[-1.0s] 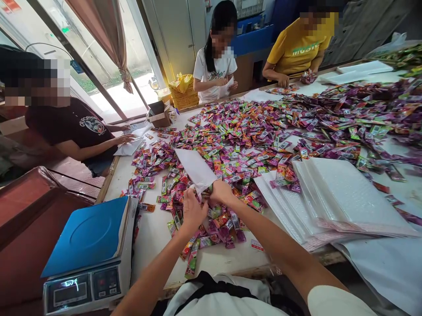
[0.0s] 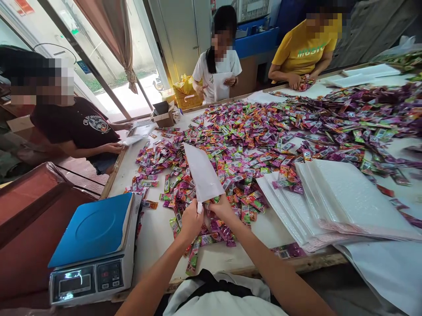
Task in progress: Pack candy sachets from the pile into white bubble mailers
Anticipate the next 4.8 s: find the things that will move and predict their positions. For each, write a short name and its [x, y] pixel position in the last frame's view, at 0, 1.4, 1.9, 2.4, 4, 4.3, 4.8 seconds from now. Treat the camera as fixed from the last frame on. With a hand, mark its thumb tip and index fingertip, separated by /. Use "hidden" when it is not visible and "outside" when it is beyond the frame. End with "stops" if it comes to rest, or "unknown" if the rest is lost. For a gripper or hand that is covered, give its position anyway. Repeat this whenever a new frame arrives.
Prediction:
white bubble mailer: [203, 174] [183, 191] [183, 193] [182, 194] [174, 199] [177, 203] [177, 202]

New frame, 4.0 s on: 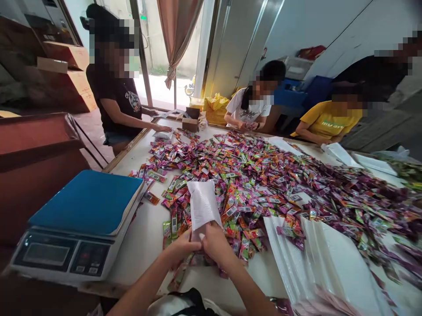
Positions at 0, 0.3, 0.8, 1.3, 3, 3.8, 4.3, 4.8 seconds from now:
white bubble mailer: [204, 207] [202, 211] [204, 211] [176, 147] stops
handful of candy sachets: hidden hidden hidden hidden hidden hidden [246, 249] [249, 263]
small bunch of candy sachets: hidden hidden hidden hidden hidden hidden [183, 202] [170, 208]
left hand: [201, 244]/[205, 230] [199, 220]/[201, 225] [198, 222]/[195, 226] [175, 215]/[181, 207] [188, 180]/[176, 173] [190, 218]/[185, 216] [184, 205]/[183, 209] [179, 208]/[173, 212]
right hand: [202, 234]/[199, 228] [208, 221]/[201, 212] [203, 244]/[193, 246] [249, 288]/[237, 281] [250, 229]/[248, 227] [240, 241]/[245, 239] [244, 254]/[248, 255] [246, 266]/[246, 262]

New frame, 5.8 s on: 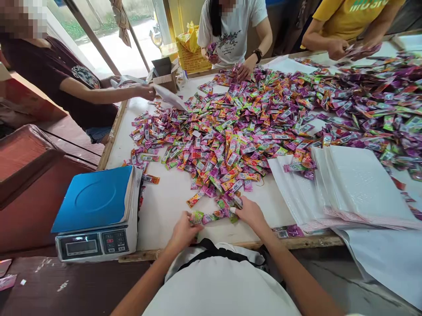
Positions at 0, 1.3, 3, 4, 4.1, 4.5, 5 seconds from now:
handful of candy sachets: [235, 203] [233, 197] hidden [249, 168] [252, 159] [214, 182] [195, 155]
small bunch of candy sachets: [195, 219] [182, 194] [193, 173] [182, 163] [180, 161] [197, 169] [188, 165]
left hand: [198, 224]/[191, 219] [188, 196]/[183, 196] [204, 176]/[200, 175] unknown
right hand: [233, 208]/[237, 205] [243, 201]/[234, 197] unknown

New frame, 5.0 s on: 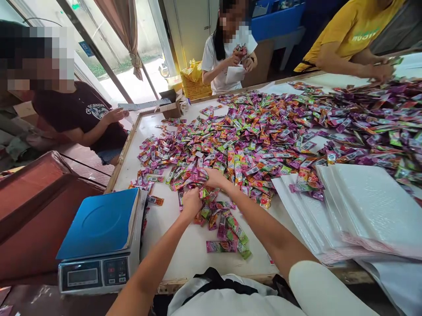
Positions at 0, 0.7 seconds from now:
handful of candy sachets: [200, 176] [228, 175]
small bunch of candy sachets: [193, 186] [179, 187]
left hand: [197, 200]/[200, 196] [189, 195]/[185, 193]
right hand: [206, 185]/[200, 175] [229, 187]/[227, 182]

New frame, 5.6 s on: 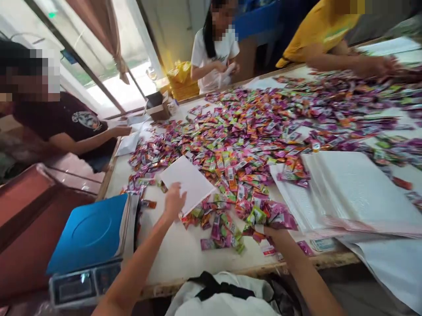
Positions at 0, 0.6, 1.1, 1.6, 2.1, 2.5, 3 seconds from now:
white bubble mailer: [187, 183] [185, 184] [184, 188] [179, 191] [181, 184] stops
handful of candy sachets: [272, 217] [223, 191] [208, 209] [209, 198] [205, 205] [206, 199] [204, 198]
left hand: [183, 192]/[182, 187] [199, 200]/[199, 198] [201, 199]/[197, 202] [194, 205]/[197, 203] [196, 191]/[197, 186] [193, 199]/[196, 194] [195, 203]/[197, 199]
right hand: [253, 226]/[253, 228] [220, 198]/[221, 186] [218, 212]/[211, 205] [214, 203]/[213, 193] [215, 204]/[213, 201] [216, 206]/[212, 195] [210, 202]/[211, 193]

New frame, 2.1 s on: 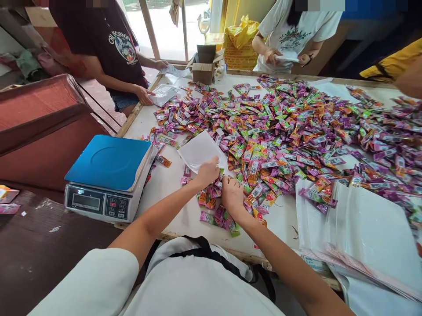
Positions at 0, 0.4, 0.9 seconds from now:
left hand: [216, 167]/[218, 163] [210, 173]/[213, 169] [211, 177]/[213, 174]

